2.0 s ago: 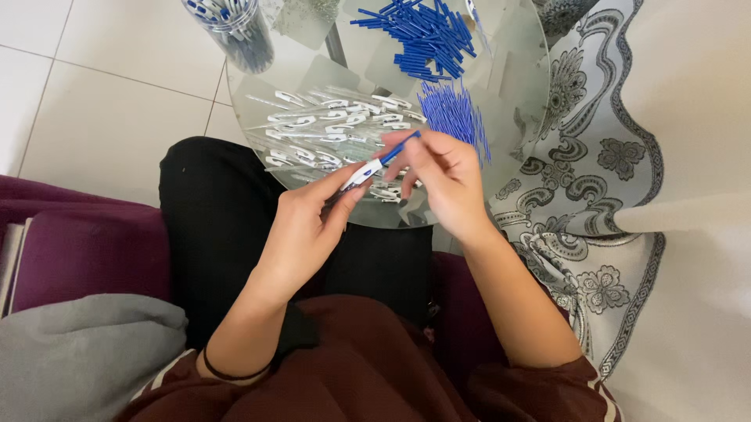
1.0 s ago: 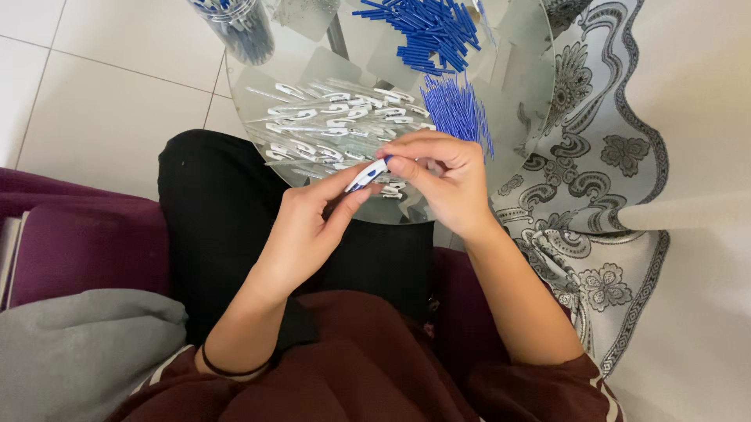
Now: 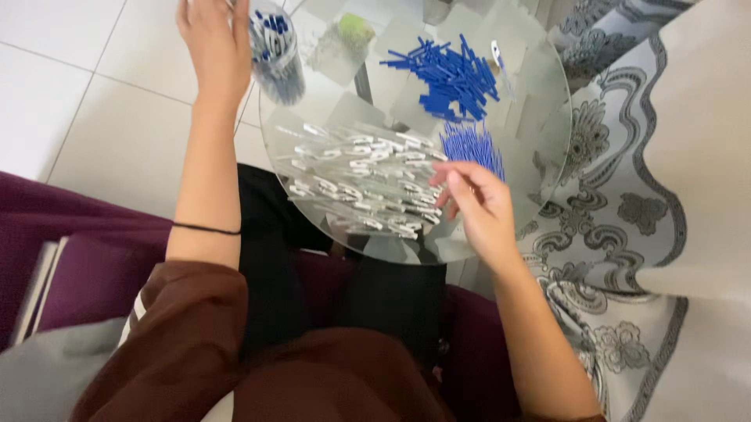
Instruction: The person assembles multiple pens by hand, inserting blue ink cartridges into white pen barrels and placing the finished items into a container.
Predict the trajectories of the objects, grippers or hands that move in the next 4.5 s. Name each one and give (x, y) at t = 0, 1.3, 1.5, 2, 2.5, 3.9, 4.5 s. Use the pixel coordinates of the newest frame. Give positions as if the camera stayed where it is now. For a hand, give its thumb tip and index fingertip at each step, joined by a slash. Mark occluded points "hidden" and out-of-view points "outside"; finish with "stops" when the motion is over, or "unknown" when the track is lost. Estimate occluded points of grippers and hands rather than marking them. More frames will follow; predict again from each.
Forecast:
clear pen barrel with white clip: hidden hidden hidden hidden (333, 102) (348, 155) (337, 191)
left hand: outside/(237, 6) (345, 122)/(349, 119) (346, 120)/(349, 119) (354, 123)/(353, 95) (331, 106)/(339, 113) (376, 170)/(377, 169) (375, 203)/(371, 194)
right hand: (452, 175)/(434, 167) (411, 139)/(417, 140) (409, 140)/(413, 134) (346, 116)/(348, 114) (374, 74)/(379, 69) (495, 184)/(498, 183) (502, 179)/(503, 178)

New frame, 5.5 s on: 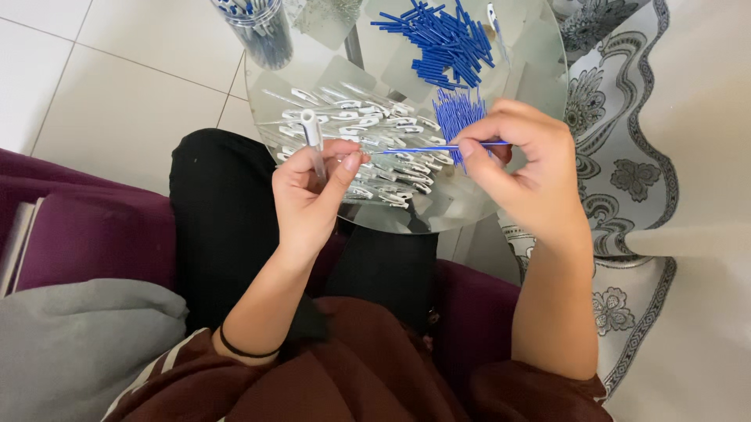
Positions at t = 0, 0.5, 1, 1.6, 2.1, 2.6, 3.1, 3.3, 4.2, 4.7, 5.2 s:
clear pen barrel with white clip: (315, 147) (379, 180) (360, 158) (329, 139) (364, 180) (352, 211) (364, 231) (360, 228) (361, 208) (349, 187) (349, 182)
thin blue ink refill: (437, 148) (423, 178) (389, 136) (355, 118) (410, 152) (414, 171) (419, 194) (416, 192) (398, 183) (389, 173) (423, 152)
blue plastic pen tube: hidden hidden hidden (422, 60) (478, 117) (472, 140) (484, 164) (481, 166) (448, 155) (443, 136) (502, 117)
left hand: (353, 160)/(331, 188) (403, 199)/(405, 180) (376, 165)/(379, 159) (345, 147)/(350, 140) (377, 185)/(387, 172) (376, 213)/(384, 194) (371, 223)/(384, 205) (368, 220)/(381, 202) (364, 207)/(376, 189) (370, 199)/(359, 165) (355, 182)/(362, 175)
right hand: (462, 140)/(456, 150) (434, 170)/(433, 181) (432, 77)/(436, 70) (416, 62)/(420, 60) (494, 103)/(487, 88) (481, 142)/(462, 129) (476, 163)/(459, 159) (477, 159)/(460, 157) (428, 167)/(436, 151) (420, 150)/(424, 138) (467, 131)/(477, 116)

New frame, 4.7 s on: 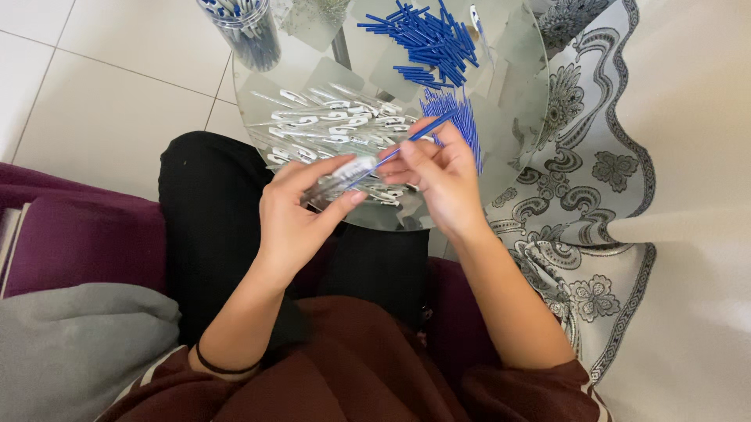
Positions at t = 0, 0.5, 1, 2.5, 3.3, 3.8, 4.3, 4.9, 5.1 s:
clear pen barrel with white clip: (338, 181) (338, 175) (348, 178) (362, 181) (361, 183) stops
thin blue ink refill: (377, 166) (410, 145) hidden hidden hidden hidden hidden hidden hidden
blue plastic pen tube: (428, 129) (483, 110) (414, 161) hidden hidden hidden hidden hidden hidden
left hand: (359, 192)/(348, 159) (344, 175)/(350, 168) (356, 180)/(359, 170) (360, 189)/(366, 170) (361, 191)/(365, 169) (362, 193)/(367, 171) stops
right hand: (406, 144)/(410, 132) (450, 124)/(460, 109) (409, 155)/(387, 158) (397, 163)/(403, 162) (397, 160)/(401, 166) (402, 160)/(405, 173) (407, 163)/(402, 161) (400, 170)/(404, 174) (400, 170)/(403, 174)

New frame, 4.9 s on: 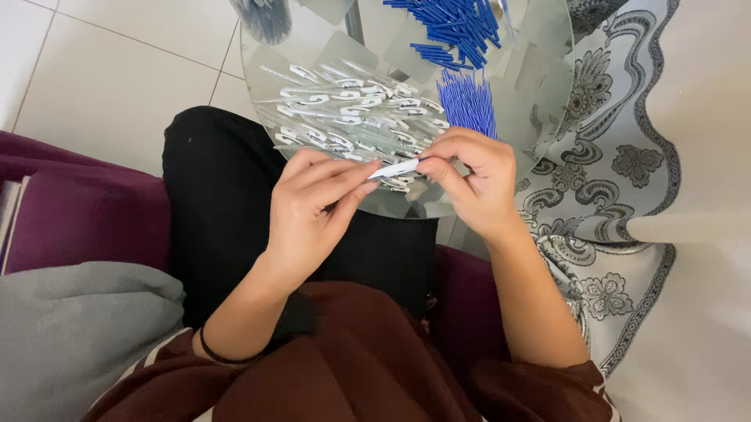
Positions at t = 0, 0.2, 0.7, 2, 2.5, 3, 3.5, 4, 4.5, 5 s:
clear pen barrel with white clip: (380, 175) (380, 175) (386, 183) (385, 181) (388, 183) (394, 198) (400, 226) (400, 236) (398, 223) (401, 237)
left hand: (371, 182)/(381, 164) (375, 183)/(384, 163) (380, 191)/(392, 171) (376, 192)/(384, 172) (379, 197)/(388, 177) (376, 204)/(399, 199) (393, 207)/(411, 235) (398, 224)/(405, 248) (395, 223)/(393, 238) (384, 211)/(426, 239)
right hand: (419, 158)/(421, 162) (419, 158)/(421, 162) (423, 164)/(419, 158) (435, 156)/(441, 188) (430, 171)/(437, 180) (433, 185)/(436, 185) (453, 180)/(438, 194) (449, 191)/(433, 208) (436, 184)/(438, 172) (444, 182)/(439, 175)

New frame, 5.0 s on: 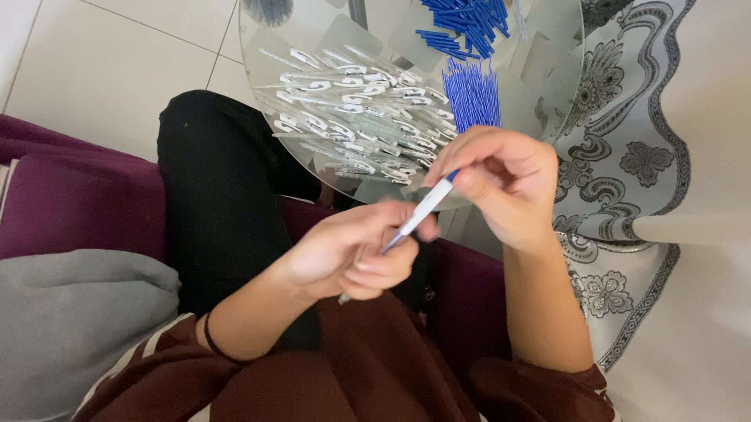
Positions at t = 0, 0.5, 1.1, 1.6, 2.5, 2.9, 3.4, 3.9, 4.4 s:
clear pen barrel with white clip: (405, 232) (392, 193) (393, 203) stops
left hand: (388, 205)/(430, 234) (390, 210)/(382, 213) (386, 212)/(380, 209) (386, 218)/(389, 209) stops
right hand: (450, 175)/(445, 168) (459, 166)/(458, 159) (457, 186)/(448, 191) (454, 192)/(450, 191) (449, 192)/(443, 185) (464, 183)/(460, 189) (463, 179)/(452, 182) (460, 185)/(452, 191) (458, 185)/(456, 198)

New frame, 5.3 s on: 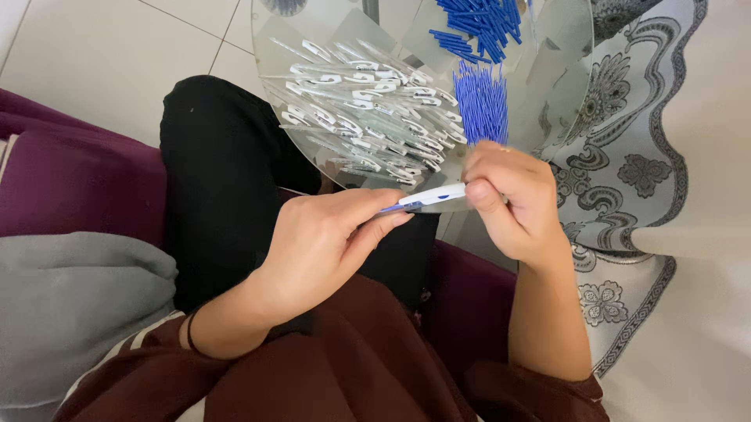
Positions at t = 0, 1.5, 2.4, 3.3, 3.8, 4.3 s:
clear pen barrel with white clip: (408, 202) outside hidden hidden hidden hidden
clear pen barrel with white clip: hidden hidden hidden hidden (323, 50) outside
left hand: (401, 217)/(402, 209) outside outside (365, 67)/(364, 50) (363, 65)/(363, 57) (319, 35)/(327, 28)
right hand: (476, 182)/(473, 201) (491, 127)/(466, 145) (355, 65)/(360, 46) (373, 73)/(379, 69) (364, 55)/(370, 57) outside

